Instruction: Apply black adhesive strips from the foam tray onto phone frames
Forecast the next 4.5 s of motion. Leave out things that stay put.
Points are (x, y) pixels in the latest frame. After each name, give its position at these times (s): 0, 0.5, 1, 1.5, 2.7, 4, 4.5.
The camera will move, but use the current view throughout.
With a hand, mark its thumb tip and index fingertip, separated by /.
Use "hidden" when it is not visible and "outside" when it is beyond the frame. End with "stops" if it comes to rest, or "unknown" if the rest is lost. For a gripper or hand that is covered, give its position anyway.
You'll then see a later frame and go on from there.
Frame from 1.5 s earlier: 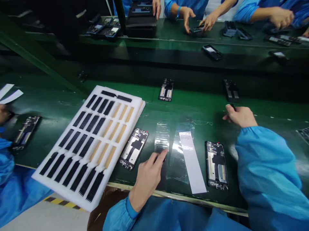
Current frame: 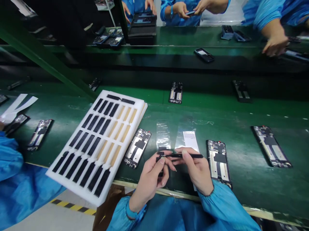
black tweezers: (184, 156) (188, 158) (211, 124) (210, 121) (220, 132) (239, 129) (209, 137)
black flexible strip: (160, 162) (162, 163) (169, 142) hidden (195, 133) (182, 133) hidden
left hand: (165, 157)/(171, 153) (166, 158)/(172, 154) (168, 145)/(172, 137) (181, 130)/(190, 122) (203, 135)/(205, 134) (188, 135)/(188, 131) (174, 149)/(188, 140)
right hand: (183, 151)/(175, 152) (184, 154)/(176, 153) (213, 117)/(206, 121) (209, 116)/(202, 120) (219, 127)/(207, 128) (238, 125)/(225, 126) (208, 135)/(199, 137)

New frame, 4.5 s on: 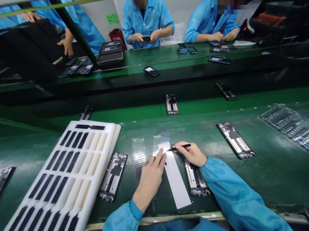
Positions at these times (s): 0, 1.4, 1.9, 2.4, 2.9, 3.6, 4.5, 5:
black tweezers: (179, 148) (179, 146) (178, 144) (190, 138) (199, 145) (199, 145) (199, 150) (204, 137)
black flexible strip: hidden hidden hidden hidden (158, 156) (158, 165) (178, 176) (199, 188)
left hand: (153, 167)/(165, 154) (155, 166)/(165, 153) (157, 165)/(165, 153) (156, 164)/(165, 152) (157, 161)/(154, 147) (160, 166)/(159, 156) (180, 178)/(181, 165) (203, 195)/(207, 185)
right hand: (177, 146)/(172, 149) (175, 145)/(172, 148) (175, 143)/(168, 142) (189, 135)/(180, 136) (195, 143)/(187, 143) (195, 144)/(188, 149) (197, 149)/(189, 150) (203, 131)/(197, 136)

